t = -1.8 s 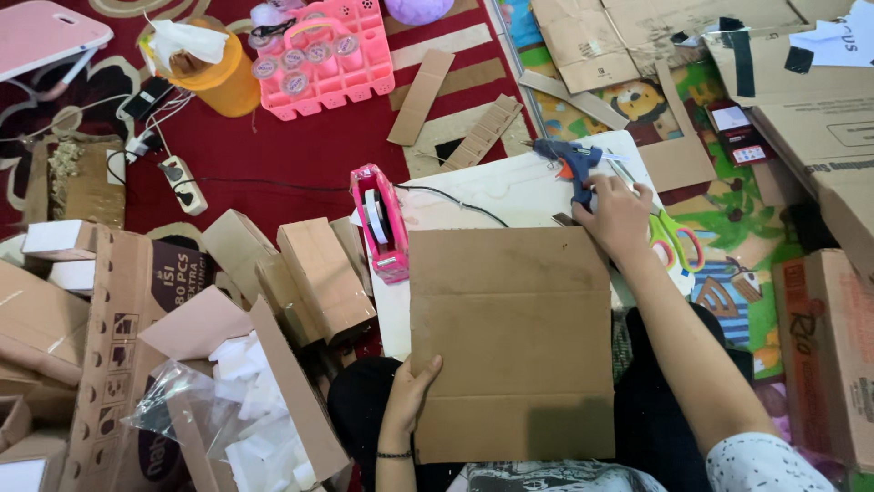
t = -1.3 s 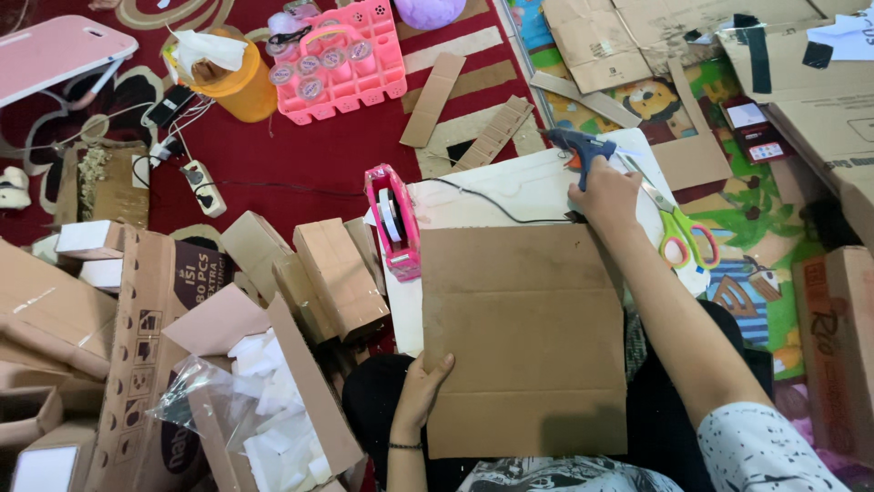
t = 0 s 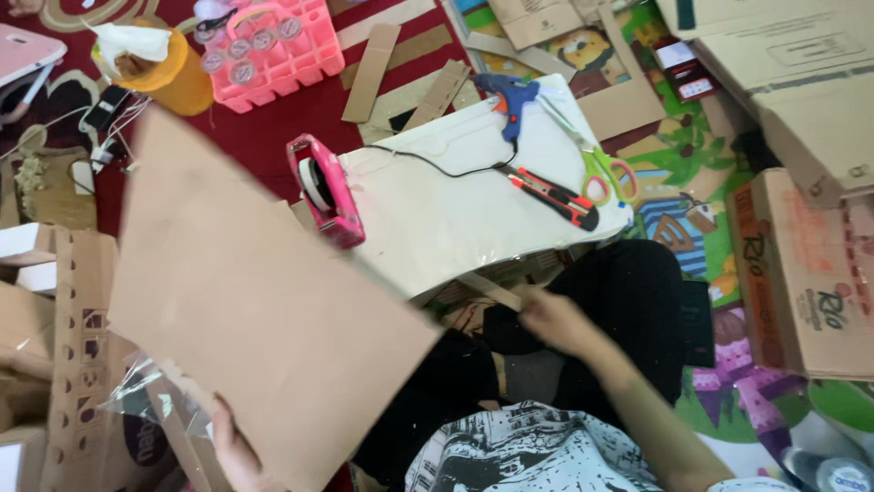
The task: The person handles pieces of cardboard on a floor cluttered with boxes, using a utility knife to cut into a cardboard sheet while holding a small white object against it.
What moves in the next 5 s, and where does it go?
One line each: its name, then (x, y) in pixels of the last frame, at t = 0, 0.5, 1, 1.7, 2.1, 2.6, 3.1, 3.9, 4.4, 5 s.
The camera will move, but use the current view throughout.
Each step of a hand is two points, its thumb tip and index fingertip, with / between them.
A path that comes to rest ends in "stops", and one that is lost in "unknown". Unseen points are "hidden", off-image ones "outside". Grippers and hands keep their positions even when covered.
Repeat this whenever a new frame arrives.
large brown cardboard sheet: (253, 312) (258, 278) (349, 268) (417, 319) (469, 303) (458, 310) (486, 295) (486, 311) (493, 316) (499, 329)
narrow cardboard strip: (492, 290) (492, 283) (511, 293) (542, 269) hidden hidden hidden hidden hidden hidden
left hand: (222, 399)/(230, 367) (248, 378)/(256, 347) (305, 350)/(295, 323) (330, 366)/(334, 352) (402, 338)/(405, 318) (429, 336)/(424, 312) (415, 414)/(413, 387) (377, 426)/(386, 417) (469, 463)/(473, 455) (428, 457)/(414, 443)
right hand: (528, 317)/(524, 304) (508, 312)/(501, 280) (545, 336)/(541, 338) (565, 273)/(555, 258) (613, 264)/(602, 266) (598, 245)/(603, 240) (579, 227)/(593, 205) (634, 262)/(633, 260) (607, 306)/(597, 282) (627, 312)/(619, 282)

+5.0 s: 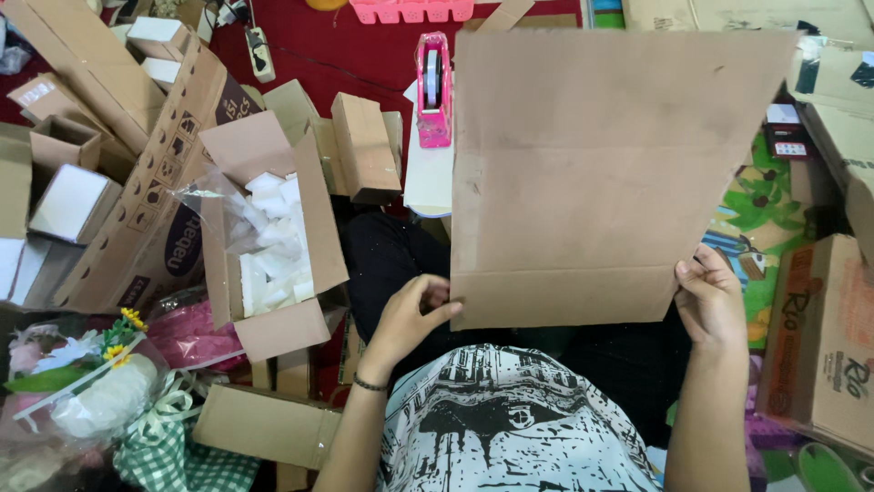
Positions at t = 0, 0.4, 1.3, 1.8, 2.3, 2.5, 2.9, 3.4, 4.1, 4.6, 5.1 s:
large brown cardboard sheet: (594, 184) (595, 180) (568, 253) (647, 156) (651, 200) (652, 209) (619, 218) (672, 181) (518, 191) (619, 161) (604, 174)
left hand: (460, 308)/(449, 297) (453, 304)/(460, 288) (496, 178)/(509, 183) (469, 211)/(445, 168) (493, 212)/(497, 198) (495, 215)/(501, 205) (479, 204)/(486, 213) (391, 185)/(386, 155) (444, 217)/(454, 207) (509, 222)/(514, 217) (516, 243)/(518, 233)
right hand: (678, 269)/(680, 242) (681, 273)/(686, 244) (615, 228)/(639, 181) (789, 168)/(796, 164) (754, 239)/(772, 236) (749, 252)/(761, 260) (726, 251)/(732, 248) (816, 149)/(835, 130) (594, 194)/(612, 177) (772, 165)/(764, 167) (719, 134)/(721, 137)

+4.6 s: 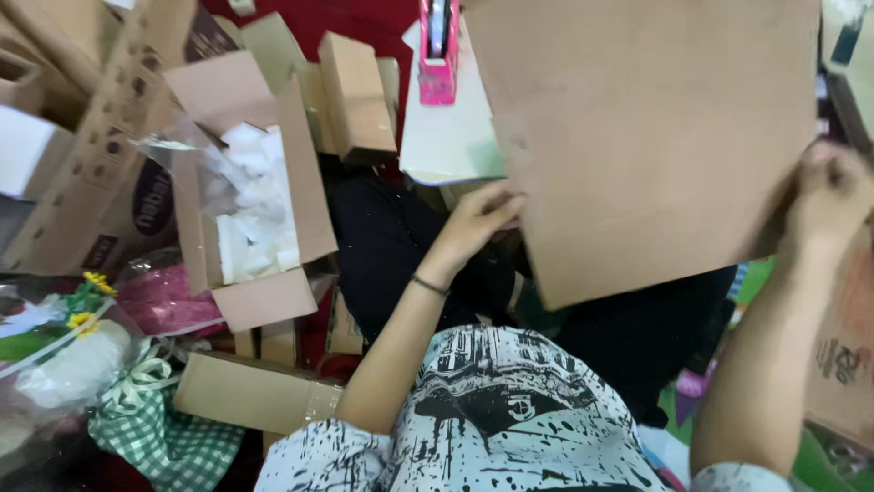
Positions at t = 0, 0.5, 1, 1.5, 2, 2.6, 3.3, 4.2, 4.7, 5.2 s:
large brown cardboard sheet: (649, 137) (621, 146) (572, 132) (574, 136) (566, 127) (609, 152) (608, 167) stops
small white foam block: hidden hidden hidden (225, 131) (226, 136) (364, 121) (457, 122) (455, 127) (462, 119) (472, 121)
left hand: (520, 201)/(525, 194) (523, 221)/(525, 209) (300, 164)/(306, 160) (253, 159)/(243, 144) (242, 152)/(204, 126) (375, 145)/(347, 94) (457, 148)/(461, 90) (456, 142)/(438, 127) (472, 136)/(448, 93) (479, 135)/(465, 111)
right hand: (813, 151)/(804, 152) (755, 109)/(756, 112) (545, 145)/(549, 134) (499, 159)/(500, 162) (456, 170)/(459, 169) (528, 212)/(491, 166) (467, 126)/(451, 94) (482, 119)/(459, 106) (483, 116)/(461, 99) (700, 133)/(729, 116)

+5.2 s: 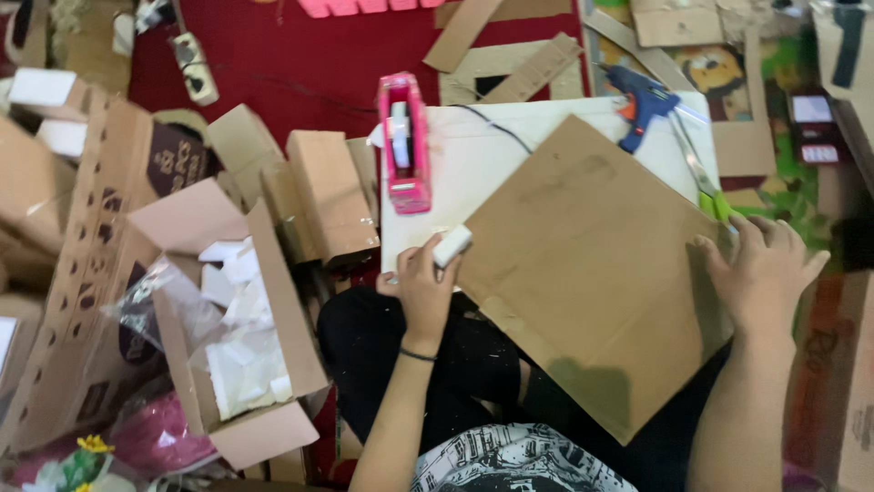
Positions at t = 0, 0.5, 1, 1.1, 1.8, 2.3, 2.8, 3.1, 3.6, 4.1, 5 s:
large brown cardboard sheet: (598, 273) (565, 310) (564, 304) (564, 304) (564, 304) (563, 311) (590, 275) (601, 269) stops
small white foam block: (452, 245) (425, 255) (425, 257) (426, 258) (423, 257) (421, 261) (444, 232) (444, 230) (437, 241) stops
red and black utility knife: hidden (669, 219) (669, 219) (663, 211) (748, 229) (723, 305) (753, 256) (715, 275) (469, 225) (456, 226) (458, 228)
left hand: (461, 259)/(443, 237) (436, 268)/(420, 244) (434, 269)/(414, 244) (436, 269)/(415, 244) (428, 270)/(415, 248) (426, 272)/(412, 250) (451, 245)/(432, 224) (453, 245)/(431, 223) (453, 249)/(410, 217) (447, 253)/(406, 223) (450, 257)/(421, 235)
right hand: (699, 242)/(728, 222) (680, 293)/(707, 274) (676, 236)/(689, 230) (652, 225)/(671, 210) (762, 217)/(768, 216) (688, 323)/(717, 314) (720, 271)/(768, 287) (677, 254)/(687, 254) (444, 229)/(473, 212) (443, 230)/(469, 218) (439, 234)/(463, 220)

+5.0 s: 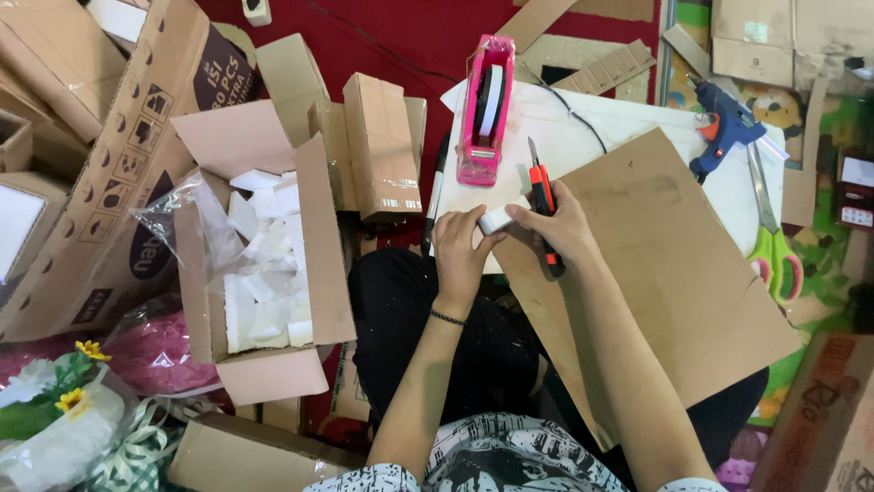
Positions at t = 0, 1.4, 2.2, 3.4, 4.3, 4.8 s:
small white foam block: (497, 219) (520, 212) stops
red and black utility knife: (544, 208) (568, 242) (563, 229) (562, 235) (576, 243) (583, 252)
left hand: (508, 238)/(483, 209) (532, 224)/(513, 202) stops
right hand: (507, 211)/(531, 203) (579, 277)/(575, 228) (563, 270)/(567, 218) (576, 273)/(565, 228) (592, 285)/(576, 231) (594, 293)/(581, 244)

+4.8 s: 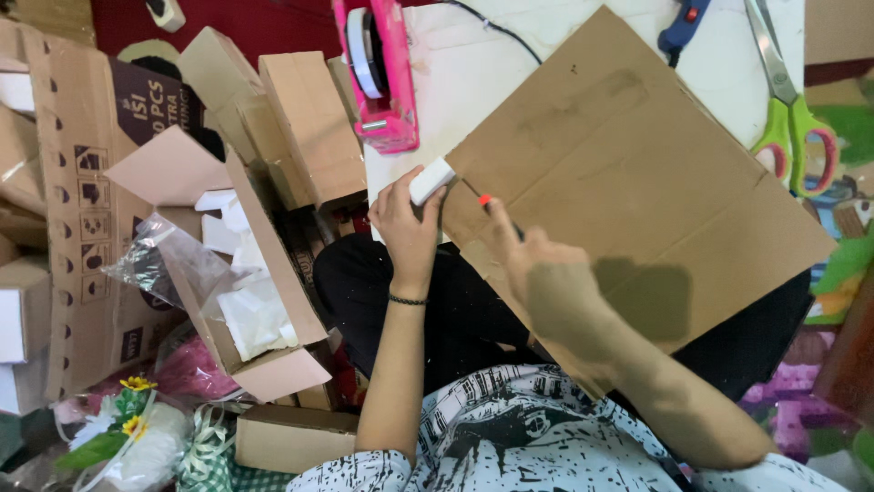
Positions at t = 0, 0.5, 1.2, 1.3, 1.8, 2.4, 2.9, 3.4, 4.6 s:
large brown cardboard sheet: (628, 198) (628, 198) (628, 198) (628, 198) (628, 198) (628, 198) (628, 198) (605, 200) (559, 223)
small white foam block: (430, 180) (420, 181) (419, 184) (418, 186) (420, 183) (419, 183) (410, 185) (436, 187) (436, 187)
red and black utility knife: (500, 215) (494, 203) (471, 207) (469, 207) (466, 201) (488, 206) (543, 256) (561, 290) (552, 309)
left hand: (445, 189)/(420, 177) (438, 189)/(413, 173) (436, 190)/(413, 177) (434, 190)/(411, 178) (436, 191)/(411, 178) (435, 188)/(410, 178) (435, 189)/(396, 160) (476, 202)/(422, 156) (467, 235)/(484, 218)
right hand: (521, 258)/(495, 205) (501, 230)/(494, 184) (501, 238)/(460, 193) (501, 240)/(454, 192) (511, 252)/(463, 192) (521, 255)/(491, 195) (544, 262)/(541, 213) (563, 301)/(562, 244) (550, 326)/(547, 265)

